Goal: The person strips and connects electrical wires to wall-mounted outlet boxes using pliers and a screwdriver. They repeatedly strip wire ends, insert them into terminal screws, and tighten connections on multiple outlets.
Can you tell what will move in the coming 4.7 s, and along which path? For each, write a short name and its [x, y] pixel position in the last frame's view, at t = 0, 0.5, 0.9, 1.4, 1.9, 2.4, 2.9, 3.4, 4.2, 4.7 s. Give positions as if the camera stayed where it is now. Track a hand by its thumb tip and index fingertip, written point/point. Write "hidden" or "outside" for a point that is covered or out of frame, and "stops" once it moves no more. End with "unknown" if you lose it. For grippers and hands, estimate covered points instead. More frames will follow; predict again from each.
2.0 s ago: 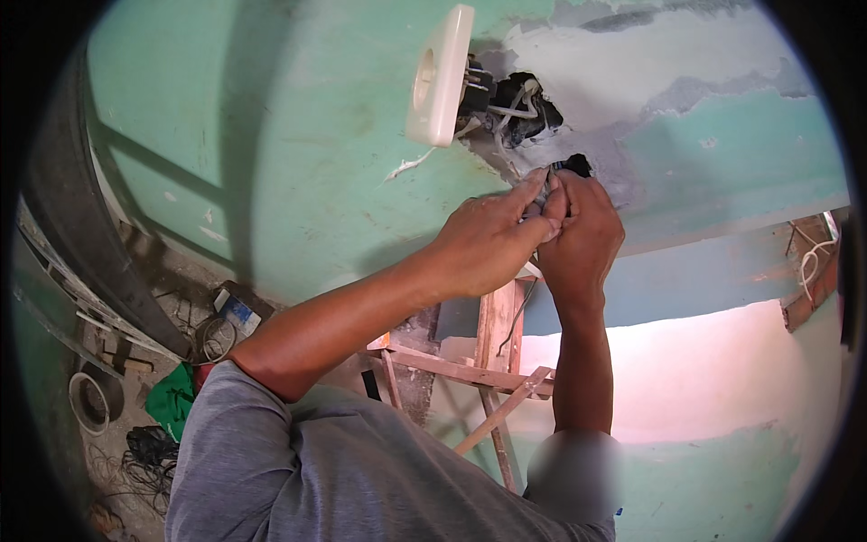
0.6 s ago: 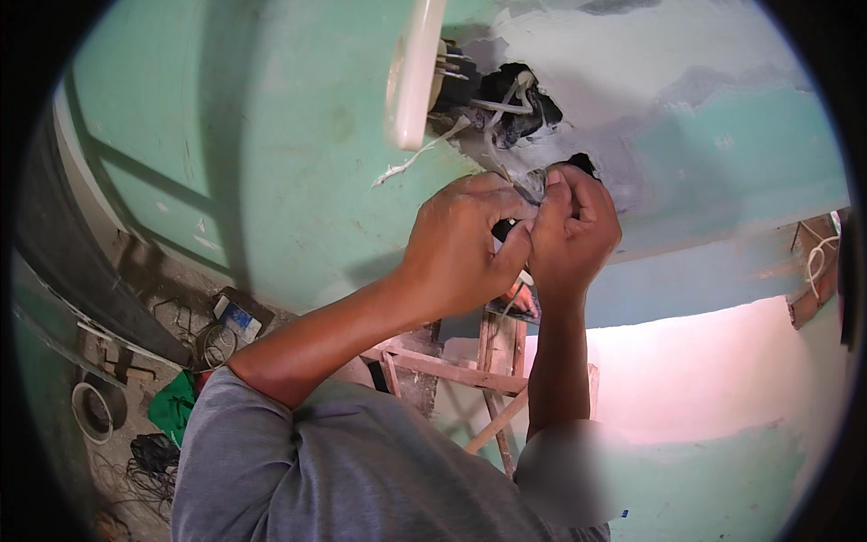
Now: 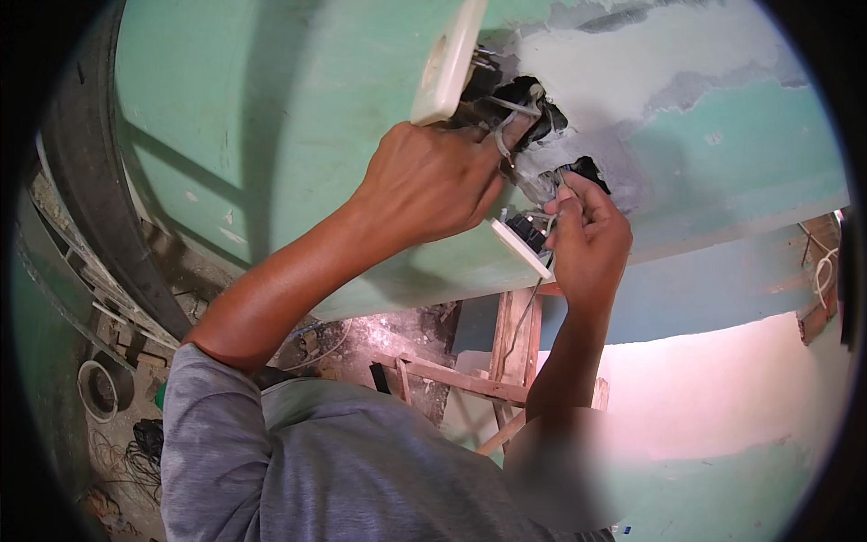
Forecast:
grey electrical wire piece: [549, 268] [563, 273] [552, 276] [553, 272] [552, 269] [561, 277] [566, 331] [571, 282] [572, 254] [576, 235]
white switch plate with black terminal block: [523, 244] [523, 244] [523, 244] [523, 244] [522, 245] [528, 245] [517, 245] [529, 248] [509, 250] [507, 251]
left hand: [492, 167]/[515, 124] [474, 173]/[466, 170] [472, 173]/[489, 143] [507, 228]/[503, 183] [502, 243]/[484, 215] [475, 231]/[462, 208] [472, 235]/[473, 223] [522, 217]/[533, 159] [519, 220]/[516, 162] [503, 220]/[500, 155]
right hand: [567, 199]/[560, 183] [573, 195]/[564, 181] [571, 196]/[565, 176] [571, 189]/[562, 172] [575, 191]/[569, 183] [583, 205]/[580, 190] [577, 304]/[573, 295] [568, 209]/[571, 190] [571, 206]/[567, 193] [568, 206]/[566, 182]

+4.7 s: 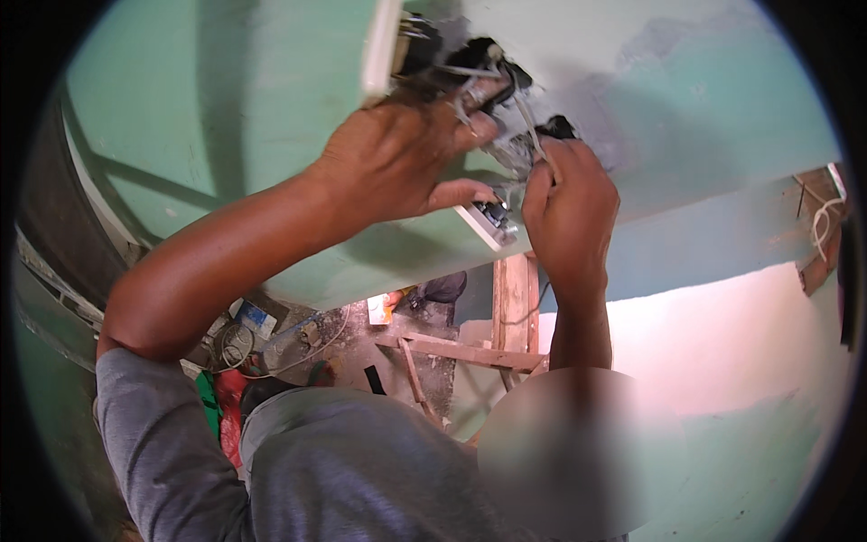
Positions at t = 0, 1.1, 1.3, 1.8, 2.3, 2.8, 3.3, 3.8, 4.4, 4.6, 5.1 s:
grey electrical wire piece: [558, 196] [548, 236] [556, 226] [555, 218] [560, 201] [581, 232] [562, 230] [552, 261] [524, 297] [518, 295] [565, 257]
left hand: [479, 188]/[468, 122] [464, 156]/[474, 118] [457, 163]/[466, 117] [437, 159]/[458, 105] [422, 168]/[459, 106] [423, 180]/[463, 136] [461, 206]/[466, 170] [545, 276]/[554, 229] [530, 273]/[522, 259] [520, 263]/[510, 255] [531, 216]/[532, 197]
right hand: [547, 167]/[542, 142] [553, 161]/[525, 163] [551, 151]/[525, 155] [547, 138]/[520, 147] [547, 140]/[524, 150] [568, 160]/[564, 148] [536, 153]/[535, 136] [531, 228]/[541, 208] [523, 299]/[505, 296] [518, 302]/[498, 296] [565, 270]/[557, 267]

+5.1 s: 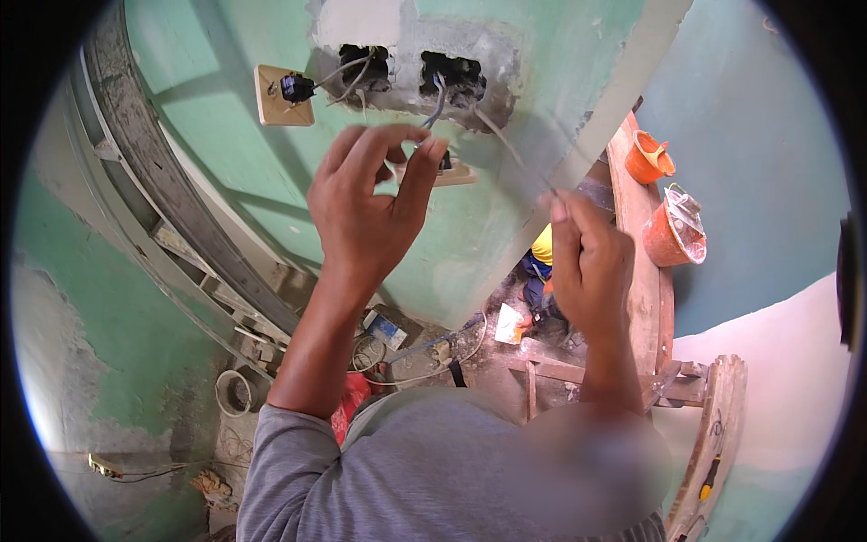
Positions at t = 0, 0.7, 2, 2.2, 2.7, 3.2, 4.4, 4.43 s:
grey electrical wire piece: [553, 194] [508, 113] [512, 110] [519, 113] [536, 157] [539, 168] [500, 204] [502, 206]
white switch plate with black terminal block: [443, 168] [448, 174] [481, 178] [490, 177] [470, 187] [465, 186] [406, 167] [406, 167]
left hand: [433, 145]/[420, 128] [444, 120]/[437, 112] [477, 115]/[466, 128] [487, 108]/[477, 125] [479, 110]/[475, 125] [481, 116]/[479, 124] [449, 154]/[455, 141] [449, 154]/[454, 142]
right hand: [557, 210]/[549, 210] [508, 128]/[518, 134] [503, 91]/[507, 95] [505, 91]/[508, 83] [511, 90]/[506, 76] [524, 107]/[515, 77] [517, 218]/[501, 181] [517, 221]/[501, 185]

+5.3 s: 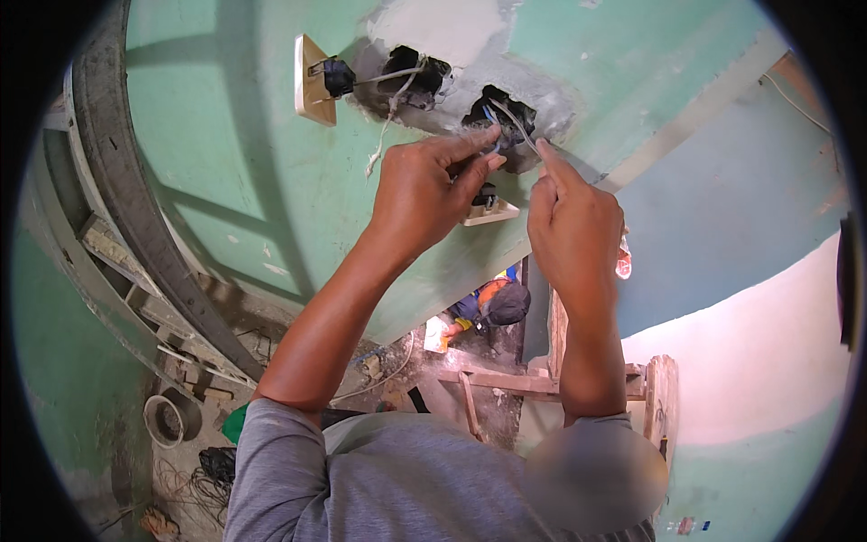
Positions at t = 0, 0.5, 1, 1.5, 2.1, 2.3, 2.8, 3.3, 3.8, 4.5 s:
grey electrical wire piece: [543, 163] [538, 153] [555, 234] [577, 219] [575, 217] [574, 220] [571, 229] [560, 230] [559, 207] [542, 229]
white switch plate with black terminal block: [485, 206] [471, 207] [476, 209] [490, 219] [488, 223] [485, 224] [491, 225] [483, 226] [479, 225] [460, 200]
left hand: [496, 167]/[491, 130] [486, 171]/[493, 142] [492, 167]/[502, 141] [511, 169]/[514, 140] [510, 168]/[513, 150] [509, 166]/[512, 145] [508, 168]/[512, 145] [502, 167]/[508, 144] [495, 170]/[501, 150] [446, 110]/[443, 93]
right hand: [547, 183]/[545, 152] [533, 164]/[534, 142] [533, 144]/[522, 129] [542, 138]/[529, 125] [541, 140]/[529, 121] [539, 141]/[526, 119] [531, 155]/[528, 122] [531, 141]/[527, 128] [526, 128]/[520, 121] [527, 143]/[521, 123]

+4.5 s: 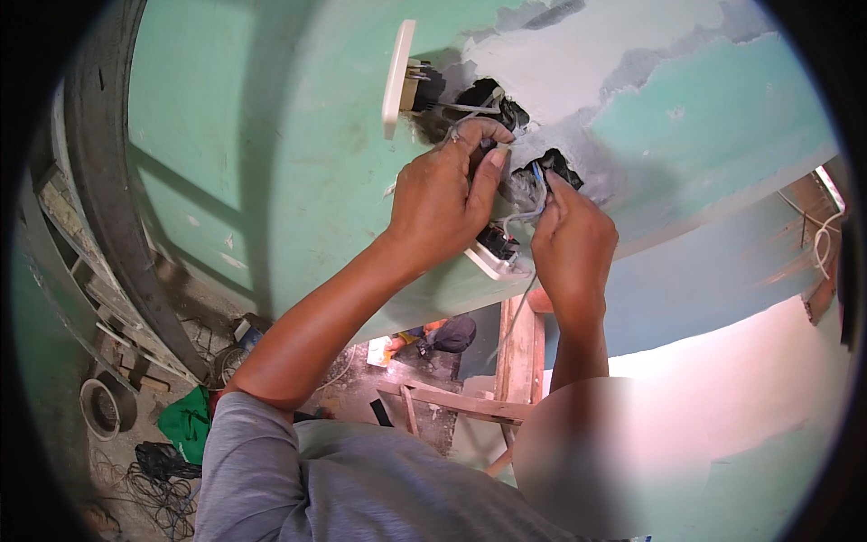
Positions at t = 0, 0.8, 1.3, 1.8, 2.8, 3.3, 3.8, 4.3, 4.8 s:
grey electrical wire piece: [535, 275] [523, 268] [511, 258] [503, 266] [562, 204] [472, 296] stops
green-handled pliers: hidden hidden hidden hidden hidden outside outside outside [548, 508]
left hand: [500, 154]/[498, 133] [476, 161]/[493, 114] [461, 152]/[486, 104] [467, 145]/[488, 102] [378, 207]/[392, 173] [325, 338]/[332, 308] [383, 389]/[401, 367] [416, 409]/[435, 390] [438, 427]/[442, 409]
right hand: [556, 202]/[553, 180] [548, 196]/[544, 183] [542, 187]/[538, 179] [539, 199]/[542, 192] [531, 219]/[548, 202] [531, 420]/[537, 408] [587, 539]/[595, 539] outside [528, 512]/[524, 498]

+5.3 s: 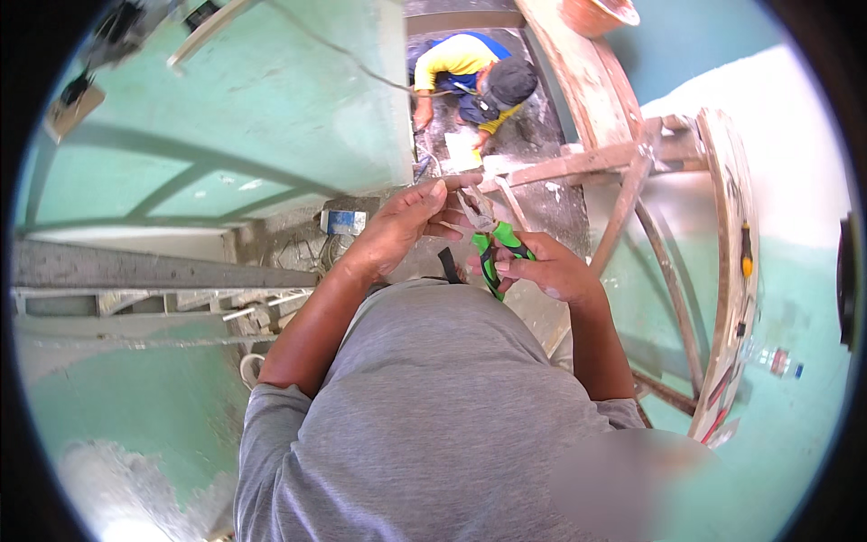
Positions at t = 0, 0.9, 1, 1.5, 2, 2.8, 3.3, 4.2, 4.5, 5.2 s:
grey electrical wire piece: [345, 54] [345, 54] [345, 54] [345, 54] [345, 54] outside outside outside outside outside
green-handled pliers: [493, 240] [100, 94] [91, 87] hidden [109, 107] [155, 119] [172, 70] [150, 101] [154, 105] [147, 106]
white switch plate with black terminal block: [210, 27] [210, 27] [210, 27] [210, 27] [210, 27] [210, 27] [211, 27] [176, 49] stops
left hand: [444, 185]/[471, 186] [248, 151]/[274, 132] [241, 146]/[267, 126] [239, 157]/[265, 141] [169, 150]/[224, 106] [193, 61]/[196, 57] [212, 14]/[205, 15] [173, 44]/[192, 41] [175, 51]/[197, 48] [161, 54]/[201, 46]
right hand: [499, 268]/[479, 253] [169, 94]/[205, 79] [143, 75]/[181, 67] [132, 32]/[160, 35] [149, 117]/[178, 95] outside outside outside outside outside

